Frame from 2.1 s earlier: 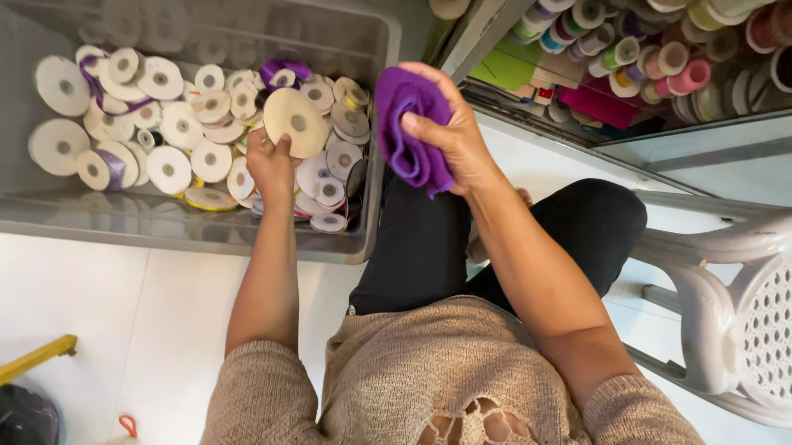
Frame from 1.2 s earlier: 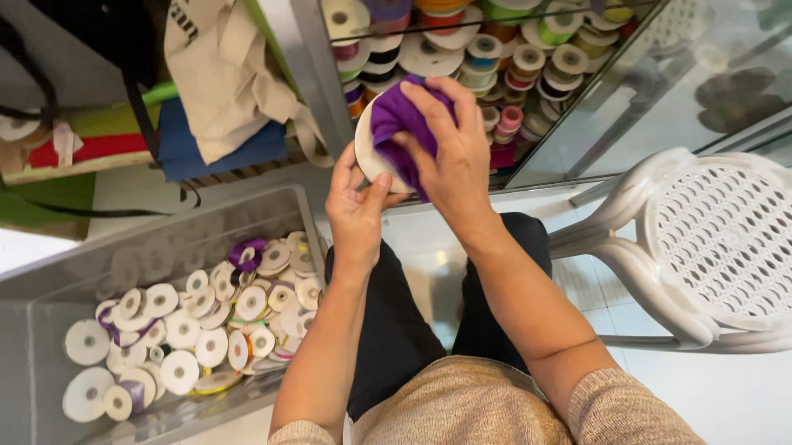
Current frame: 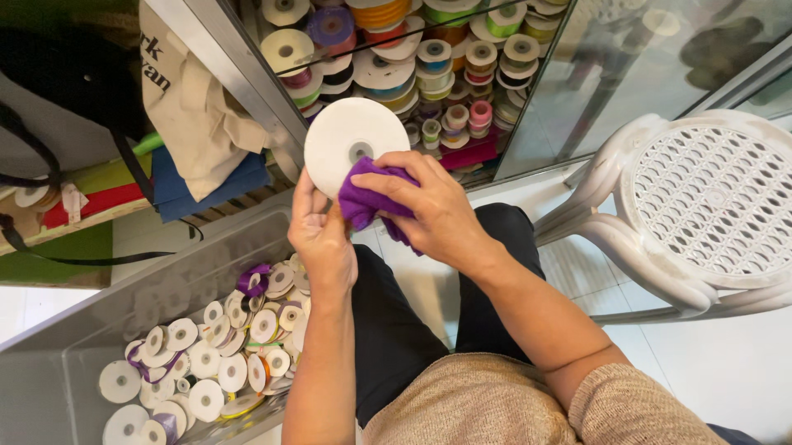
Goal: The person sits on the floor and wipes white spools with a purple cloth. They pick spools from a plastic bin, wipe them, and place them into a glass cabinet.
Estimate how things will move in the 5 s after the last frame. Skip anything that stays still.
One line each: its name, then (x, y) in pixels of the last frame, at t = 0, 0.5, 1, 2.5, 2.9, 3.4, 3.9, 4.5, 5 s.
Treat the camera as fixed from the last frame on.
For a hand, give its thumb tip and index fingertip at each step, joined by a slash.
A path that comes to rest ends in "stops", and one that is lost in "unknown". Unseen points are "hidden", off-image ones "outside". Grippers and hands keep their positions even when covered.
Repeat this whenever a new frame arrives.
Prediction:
purple cloth: (375, 198) (424, 143) (373, 209) (426, 149) (390, 120) (396, 163) (408, 116) (426, 51) outside
large white ribbon spool: (358, 151) (397, 176) (361, 161) (377, 158) (396, 158) (371, 126) (402, 148) (394, 55) outside
left hand: (344, 199)/(313, 168) (375, 218)/(350, 182) (343, 209)/(315, 175) (358, 204)/(330, 169) (387, 194)/(359, 156) (355, 174)/(324, 142) (383, 185)/(358, 149) (379, 100)/(341, 62) outside
right hand: (377, 213)/(358, 185) (416, 159)/(420, 116) (377, 225)/(358, 196) (427, 166)/(416, 123) (399, 138)/(386, 95) (405, 174)/(384, 144) (414, 131)/(406, 87) (432, 80)/(423, 15) outside

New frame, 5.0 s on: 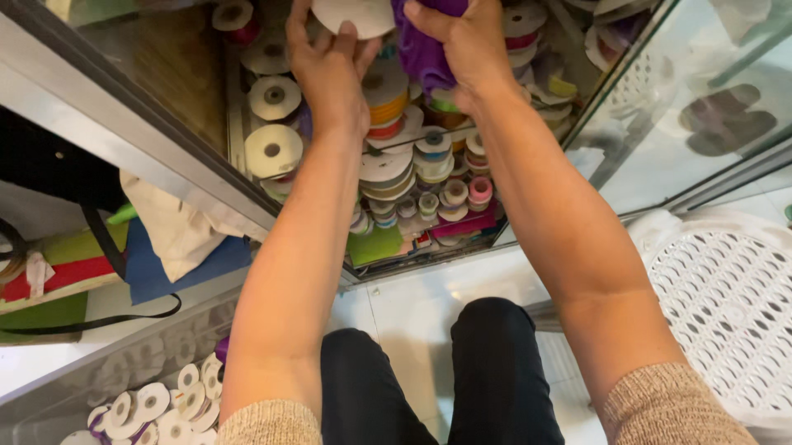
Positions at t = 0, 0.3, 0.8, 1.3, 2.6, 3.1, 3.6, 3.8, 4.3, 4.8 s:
purple cloth: (424, 43) (399, 28) (400, 39) (412, 48) (409, 47) (405, 42) (404, 49) stops
large white ribbon spool: (355, 10) outside hidden hidden hidden hidden hidden hidden hidden hidden
left hand: (344, 27)/outside outside (312, 2)/(318, 7) (248, 28)/(227, 5) outside unknown
right hand: (408, 12)/outside (386, 18)/outside (383, 26)/outside (397, 46)/outside (395, 57)/outside (391, 52)/outside (389, 61)/(405, 1) stops

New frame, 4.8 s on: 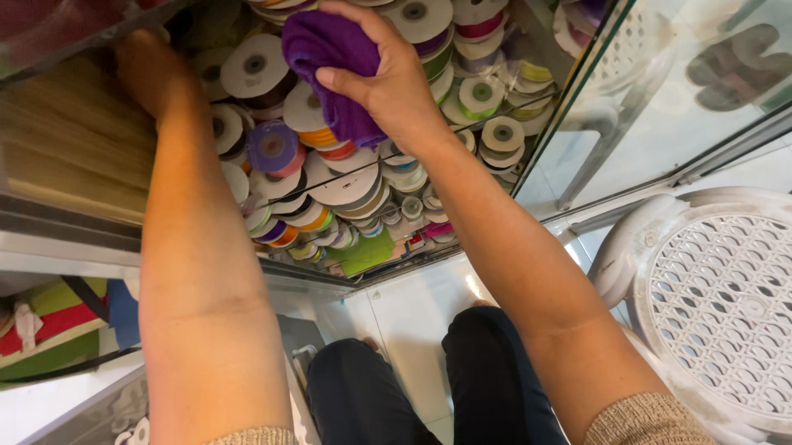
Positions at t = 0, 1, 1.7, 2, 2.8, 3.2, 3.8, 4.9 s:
purple cloth: (332, 72) (332, 74) (331, 79) (326, 213) (225, 422) (232, 402) (227, 404) (264, 421)
large white ribbon spool: hidden hidden hidden hidden (292, 431) (292, 431) (284, 430) (279, 392)
left hand: (143, 31)/(149, 29) (230, 8)/(219, 14) (233, 59)/(242, 34) (266, 227)/(262, 223) outside/(249, 444) outside/(269, 433) (282, 436)/(274, 443) outside/(239, 423)
right hand: (319, 83)/(324, 14) (317, 86)/(322, 17) (316, 88)/(327, 23) (292, 205)/(310, 172) (212, 424)/(208, 395) (216, 405)/(224, 376) (213, 415)/(219, 374) (279, 422)/(238, 414)

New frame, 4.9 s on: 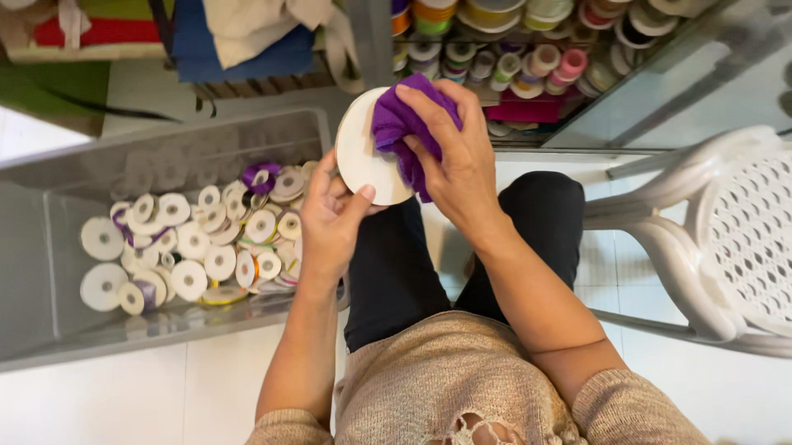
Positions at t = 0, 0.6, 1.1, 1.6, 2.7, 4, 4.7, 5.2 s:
purple cloth: (412, 126) (442, 153) (512, 128) (470, 156) (493, 149) (484, 163) (521, 133) (522, 148)
large white ribbon spool: (384, 146) (425, 110) (434, 130) (464, 128) (470, 134) (462, 111) (482, 149) (464, 101)
left hand: (372, 194)/(344, 154) (408, 174)/(378, 120) (408, 185)/(382, 134) (428, 184)/(411, 134) (439, 186)/(420, 131) (425, 164)/(405, 112) (464, 182)/(453, 129) (430, 156)/(408, 98)
right hand: (414, 142)/(403, 99) (427, 175)/(431, 135) (491, 143)/(511, 101) (452, 176)/(459, 133) (471, 170)/(488, 125) (471, 186)/(473, 150) (498, 153)/(515, 110) (504, 168)/(515, 129)

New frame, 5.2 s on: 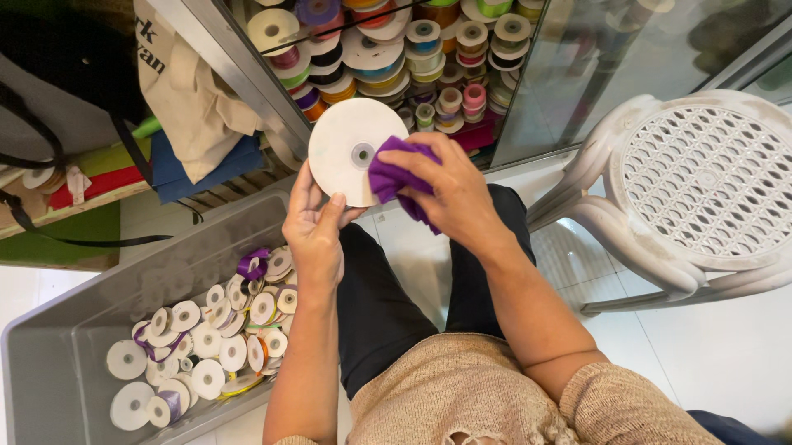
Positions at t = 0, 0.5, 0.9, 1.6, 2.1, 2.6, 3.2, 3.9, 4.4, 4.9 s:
purple cloth: (402, 176) (413, 156) (402, 165) (472, 16) (453, 20) (412, 100) (271, 234) (267, 251) stops
large white ribbon spool: (360, 153) (409, 187) (405, 135) outside (401, 1) hidden hidden hidden hidden hidden
left hand: (341, 202)/(310, 164) (388, 220)/(372, 181) (380, 176)/(356, 135) (389, 34)/(350, 16) (397, 11)/(366, 5) (355, 114)/(358, 114) (236, 293)/(233, 286) (262, 342)/(266, 332) (295, 342)/(292, 345) (298, 340)/(285, 337)
right hand: (399, 194)/(384, 163) (406, 176)/(402, 140) (400, 183)/(388, 149) (457, 19)/outside (441, 11)/outside (401, 88)/(411, 54) (255, 233)/(258, 215) (253, 254)/(255, 238) (250, 255)/(250, 238) (255, 252)/(260, 238)

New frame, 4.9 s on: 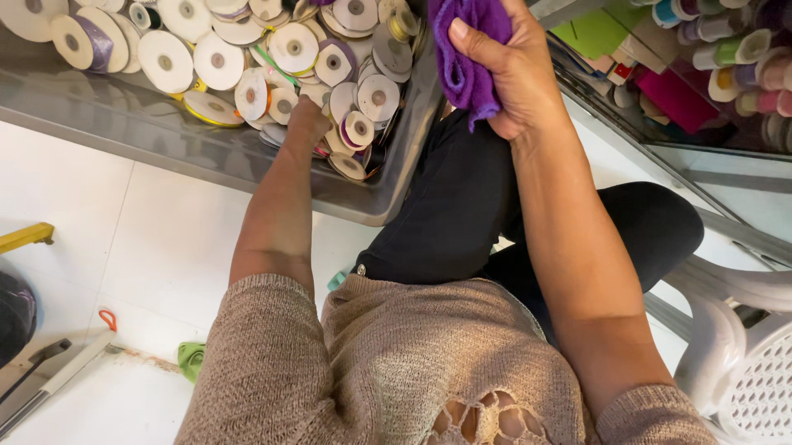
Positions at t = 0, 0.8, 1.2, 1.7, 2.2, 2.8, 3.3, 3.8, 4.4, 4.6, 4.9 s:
purple cloth: (470, 52) (457, 64) (527, 54) (560, 194) (789, 199) (769, 247) outside outside outside outside outside
white spool with yellow ribbon: hidden (376, 52) (473, 79) (522, 74) (648, 148) (709, 155) outside outside outside outside outside
left hand: (330, 131)/(314, 110) (349, 84)/(329, 55) (445, 115)/(425, 65) (463, 132)/(440, 72) (573, 196)/(566, 132) (619, 200)/(630, 140) (725, 226)/(779, 171) (699, 272)/(721, 212) (699, 256)/(748, 212) (709, 250)/(756, 196) (700, 259)/(735, 200)
right hand: (453, 38)/(470, 12) (442, 71)/outside (505, 75)/outside (530, 206)/(561, 171) (703, 202)/outside (714, 245)/outside (786, 302)/outside outside (771, 362)/outside (767, 383)/outside outside

